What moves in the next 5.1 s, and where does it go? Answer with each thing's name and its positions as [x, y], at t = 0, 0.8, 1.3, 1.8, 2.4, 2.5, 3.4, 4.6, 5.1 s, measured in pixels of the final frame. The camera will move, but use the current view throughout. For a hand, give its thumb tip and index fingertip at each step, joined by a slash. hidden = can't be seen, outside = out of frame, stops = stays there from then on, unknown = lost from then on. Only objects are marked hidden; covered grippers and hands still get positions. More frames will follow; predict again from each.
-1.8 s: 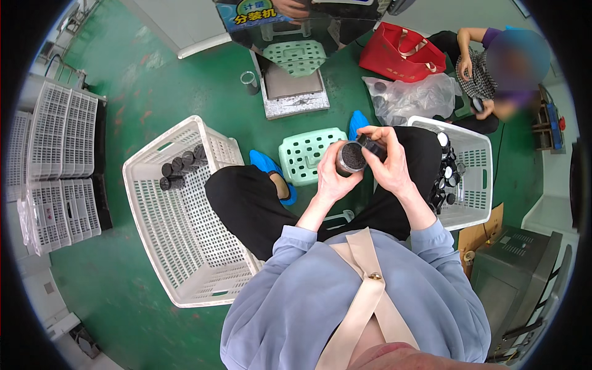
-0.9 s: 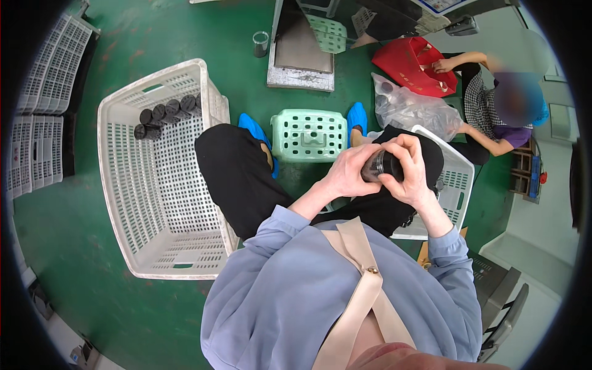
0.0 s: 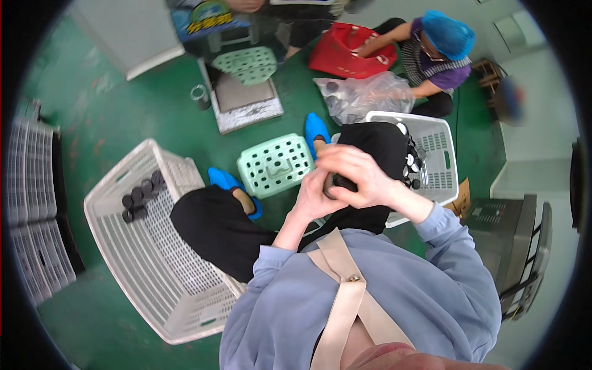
clear plastic jar: [331, 186] [309, 191] hidden hidden [320, 178] hidden hidden [139, 230] [158, 213]
black screw lid: [344, 183] [333, 188] [334, 187] [341, 199] [334, 177] [342, 186] [340, 184] [123, 246] [152, 212]
left hand: [348, 193]/[337, 164] [333, 201]/[329, 171] [342, 206]/[338, 172] [345, 212]/[343, 185] [342, 189]/[331, 161] [349, 198]/[343, 167] [346, 201]/[340, 173] [147, 226]/[130, 231] [160, 205]/[151, 219]
right hand: [333, 190]/[324, 162] [328, 197]/[325, 173] [330, 198]/[322, 178] [331, 204]/[334, 197] [324, 191]/[319, 164] [332, 199]/[326, 186] [330, 194]/[330, 181] [395, 100]/[390, 87] [420, 120]/[420, 117]

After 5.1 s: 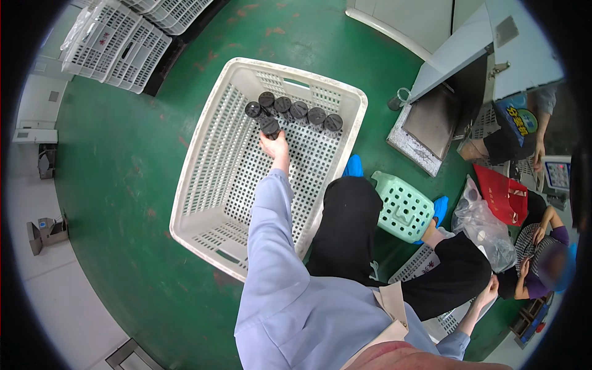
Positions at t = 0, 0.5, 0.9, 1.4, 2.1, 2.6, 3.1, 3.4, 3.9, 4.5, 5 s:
clear plastic jar: [273, 132] [259, 124] [278, 121] stops
black screw lid: [269, 126] [250, 119] [269, 114] stops
clear plastic jar: hidden hidden hidden hidden [414, 299] [448, 314] [479, 267] [436, 164] [440, 152] [442, 155] [446, 155]
left hand: [283, 130]/[263, 130] [263, 127]/[250, 130] [270, 102]/[266, 91] [415, 177]/[415, 172] [414, 252]/[416, 250] [442, 284]/[453, 277] [470, 268]/[491, 245] [445, 176]/[435, 149] [448, 164]/[437, 138] [450, 166]/[438, 139] [451, 167]/[442, 142]
right hand: [491, 278]/[493, 275] [451, 297]/[453, 298] [428, 296]/[430, 298] [435, 300]/[432, 303] [420, 300]/[418, 299] [449, 322]/[448, 324] [491, 284]/[495, 280] [534, 203]/[553, 200] [555, 191]/[567, 178] [557, 193]/[566, 182] [555, 193]/[566, 185]

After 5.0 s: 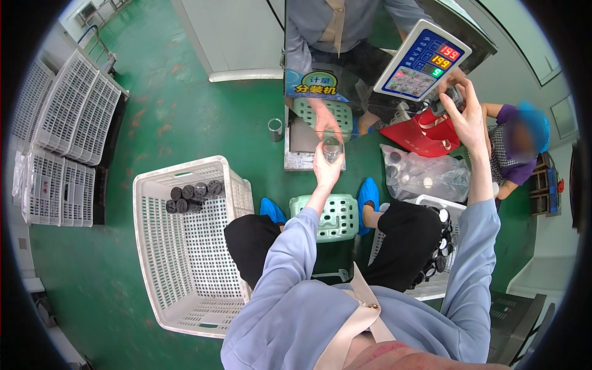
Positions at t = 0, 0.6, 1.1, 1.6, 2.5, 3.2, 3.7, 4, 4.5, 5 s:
clear plastic jar: [332, 150] [331, 150] [328, 154] [336, 152] [333, 153] [331, 153] [327, 152] [328, 161] [329, 209] [324, 214]
left hand: [343, 155]/[322, 142] [343, 155]/[323, 141] [342, 157]/[321, 143] [343, 156]/[323, 142] [344, 155]/[324, 142] [342, 155]/[323, 142] [337, 155]/[320, 141] [337, 165]/[322, 149] [341, 213]/[329, 196] [339, 219]/[320, 198]
right hand: [445, 96]/[455, 77] [394, 137]/[400, 127] [365, 137]/[357, 135] [368, 137]/[354, 141] [358, 137]/[348, 138] [398, 156]/[379, 160] [452, 183]/[437, 177] [477, 213]/[470, 202] [431, 247]/[433, 246] [421, 241]/[426, 237]

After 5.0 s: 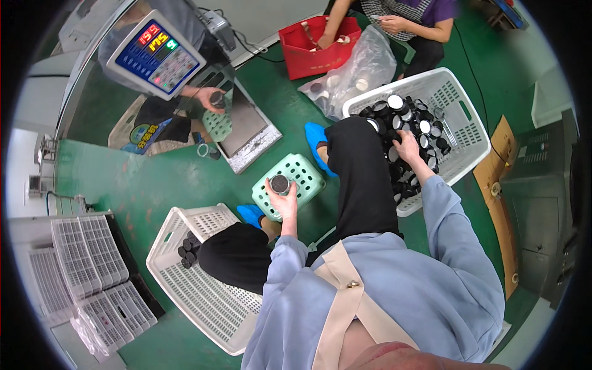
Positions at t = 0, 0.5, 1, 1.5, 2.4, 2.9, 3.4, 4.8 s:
clear plastic jar: [280, 186] [297, 175] [323, 180] [336, 176] [331, 202] [339, 204] [348, 205] [354, 184]
black screw lid: [395, 137] [407, 111] [340, 158] [339, 168] [324, 205] [316, 217] [341, 207] [345, 180]
left hand: [296, 181]/[268, 176] [308, 175]/[283, 166] [322, 194]/[297, 180] [326, 193]/[303, 179] [333, 210]/[321, 192] [332, 215]/[320, 199] [342, 210]/[330, 197] [340, 205]/[322, 185]
right hand: [396, 141]/[400, 132] [406, 103]/[393, 94] [311, 145]/[312, 154] [294, 161]/[293, 164] [306, 214]/[290, 207] [300, 221]/[294, 215] [313, 212]/[304, 209] [306, 201]/[305, 198]

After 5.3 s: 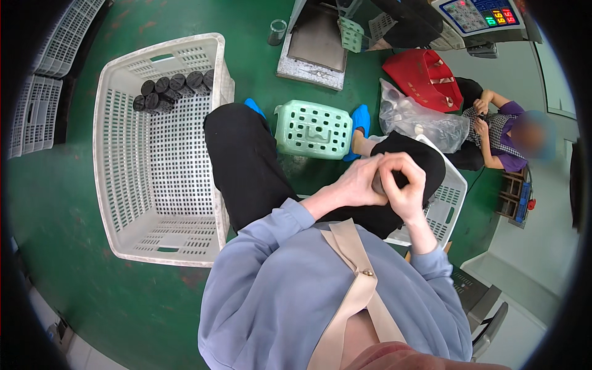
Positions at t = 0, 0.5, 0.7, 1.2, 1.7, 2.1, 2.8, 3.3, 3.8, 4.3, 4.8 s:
clear plastic jar: [380, 183] [379, 171] [375, 167] [383, 183] [384, 136] [145, 118] [192, 84] [183, 97] stops
black screw lid: [398, 179] [396, 167] [389, 158] [398, 178] [396, 125] [135, 116] [185, 81] [172, 94] stops
left hand: [388, 192]/[391, 166] [388, 182]/[384, 156] [383, 176]/[379, 152] [387, 200]/[390, 173] [398, 170]/[378, 112] [164, 106]/[143, 114] [184, 105]/[172, 109] [138, 98]/[130, 91] [334, 126]/[341, 115] [344, 184]/[345, 181] [344, 186]/[344, 183]
right hand: [383, 170]/[387, 166] [383, 155]/[385, 156] [375, 151]/[377, 148] [382, 170]/[385, 172] [422, 175]/[426, 116] [475, 128]/[477, 116] [414, 205]/[415, 203] [377, 202]/[386, 196] [396, 206]/[392, 203] [408, 219]/[408, 221] [405, 226]/[402, 228]

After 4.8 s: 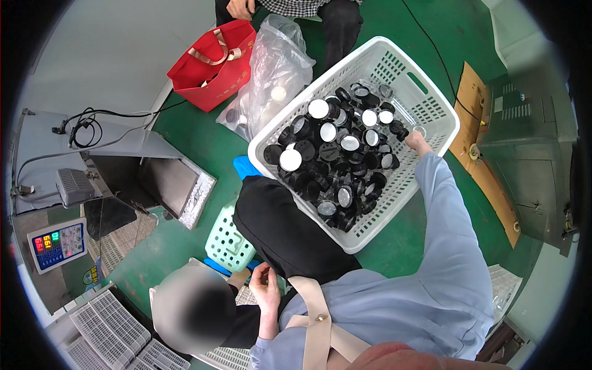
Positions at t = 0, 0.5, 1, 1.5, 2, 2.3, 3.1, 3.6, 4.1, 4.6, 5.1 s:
clear plastic jar: [410, 123] [342, 131] [179, 235] [176, 206] [176, 207] [176, 205] [183, 207] [175, 199] [177, 207] stops
left hand: [272, 268]/[271, 265] [253, 237]/[232, 226] [191, 235]/[165, 235] [182, 201]/[168, 209] [181, 203]/[166, 211] [180, 203]/[166, 210] [181, 205]/[167, 213] [178, 203]/[165, 212] [178, 202]/[164, 210] [180, 203]/[167, 209] [182, 200]/[170, 205]
right hand: [406, 138]/[408, 141] [361, 149]/[369, 151] [185, 259]/[169, 255] [125, 177]/[99, 139] [84, 185]/[61, 149] [130, 158]/[126, 123] [174, 179]/[181, 172] [179, 165]/[183, 168] [172, 175]/[177, 169] [182, 170]/[189, 174] [170, 181]/[180, 189]

